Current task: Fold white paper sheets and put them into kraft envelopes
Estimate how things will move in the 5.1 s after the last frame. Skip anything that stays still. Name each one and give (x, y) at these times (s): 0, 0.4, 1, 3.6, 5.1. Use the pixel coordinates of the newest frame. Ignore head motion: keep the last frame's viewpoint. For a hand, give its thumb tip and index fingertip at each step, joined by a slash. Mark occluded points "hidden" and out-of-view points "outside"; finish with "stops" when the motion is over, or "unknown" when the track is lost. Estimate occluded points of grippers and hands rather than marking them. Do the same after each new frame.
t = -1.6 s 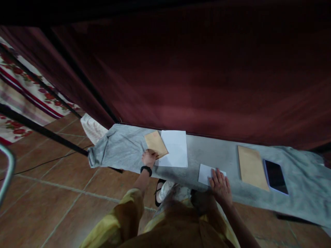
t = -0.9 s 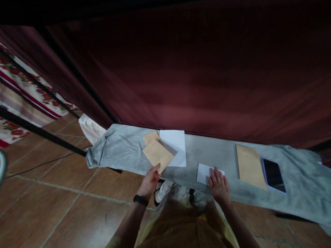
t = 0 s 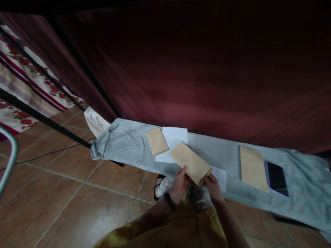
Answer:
kraft envelope: (190, 163) (197, 169) (198, 174) (197, 187) (200, 176)
left hand: (188, 168)/(189, 168) (194, 174)/(191, 176) (198, 192)/(203, 167) (186, 194)/(198, 180) (192, 181)/(209, 179)
right hand: (204, 175)/(201, 171) (207, 179)/(205, 177) (213, 177)/(207, 176) (220, 194)/(211, 190) unknown

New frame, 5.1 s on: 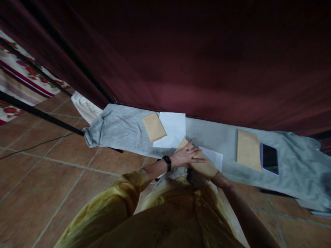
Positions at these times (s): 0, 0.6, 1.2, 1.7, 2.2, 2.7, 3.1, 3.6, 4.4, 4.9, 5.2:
kraft envelope: (197, 159) (197, 158) (183, 150) (183, 150) (183, 150) (184, 151) (191, 153) (192, 153) (207, 143) (207, 141) (206, 141)
folded white paper: (212, 158) (212, 158) (211, 157) (224, 151) (213, 156) (212, 155) (213, 153) hidden hidden hidden hidden
left hand: (190, 164)/(206, 162) (193, 164)/(205, 155) (183, 161)/(187, 143) (182, 162)/(186, 143) (182, 162)/(187, 142) (183, 162)/(188, 142) (188, 164)/(195, 144) (190, 164)/(196, 145) (199, 155)/(196, 151) (209, 157)/(205, 155) (201, 155)/(199, 149)

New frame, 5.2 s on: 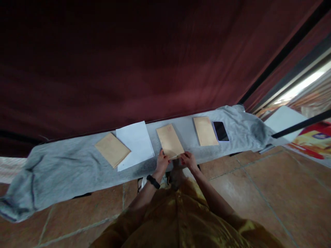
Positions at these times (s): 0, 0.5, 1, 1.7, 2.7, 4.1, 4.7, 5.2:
left hand: (170, 156)/(167, 151) (164, 157)/(165, 148) (174, 139)/(173, 132) (176, 163)/(177, 154) (174, 163)/(178, 159) (174, 139)/(171, 132) (176, 150)/(175, 142) (166, 159)/(163, 150)
right hand: (181, 153)/(181, 157) (179, 156)/(175, 152) (178, 156)/(175, 152) (180, 154)/(176, 150) (175, 151)/(169, 145) (175, 165)/(171, 157) (174, 165)/(171, 157) (177, 163)/(175, 153)

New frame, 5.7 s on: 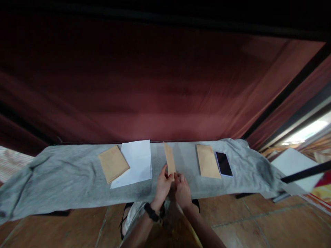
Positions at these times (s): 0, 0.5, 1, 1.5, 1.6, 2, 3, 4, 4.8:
kraft envelope: (170, 161) (175, 165) (174, 165) (173, 168) (173, 168) (174, 164) (198, 157) (208, 161) (210, 162)
left hand: (170, 173)/(168, 165) (169, 182)/(173, 173) (175, 176)/(176, 167) (181, 160)/(182, 153) (180, 164)/(182, 157) unknown
right hand: (176, 182)/(174, 174) (177, 181)/(168, 184) (179, 189)/(178, 178) (178, 191)/(178, 178) (177, 191)/(178, 177) (177, 191)/(179, 177) (218, 189)/(216, 179) (221, 185)/(219, 180) (189, 188)/(185, 182)

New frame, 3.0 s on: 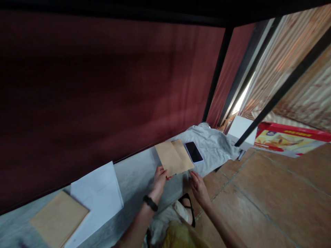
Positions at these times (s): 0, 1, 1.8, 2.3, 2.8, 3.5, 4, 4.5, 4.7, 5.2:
kraft envelope: (169, 158) (181, 156) stops
white paper sheet: (97, 200) (97, 200) (97, 200) (94, 205) (137, 192) (145, 184) stops
left hand: (168, 170)/(166, 169) (176, 170)/(178, 164) (119, 218)/(111, 210) (119, 222)/(124, 212) (159, 214)/(158, 204) (149, 198)/(146, 186) (141, 190)/(135, 181) (143, 173)/(142, 164) (140, 170)/(137, 163) (137, 178)/(133, 170)
right hand: (193, 182)/(189, 173) (196, 175)/(193, 170) (166, 197)/(163, 191) (157, 202)/(155, 198) unknown

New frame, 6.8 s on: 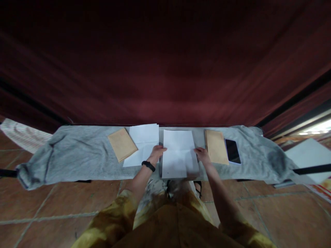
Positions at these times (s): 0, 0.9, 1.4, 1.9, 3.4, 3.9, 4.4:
left hand: (169, 148)/(164, 149) (166, 165)/(165, 158) (179, 162)/(181, 152) (175, 161)/(169, 152) (174, 155)/(171, 146) (172, 156)/(169, 147) unknown
right hand: (194, 148)/(194, 152) (197, 164)/(198, 163) (177, 156)/(174, 150) (188, 156)/(190, 148) (186, 160)/(187, 152) (181, 159)/(182, 151) (187, 162)/(189, 154)

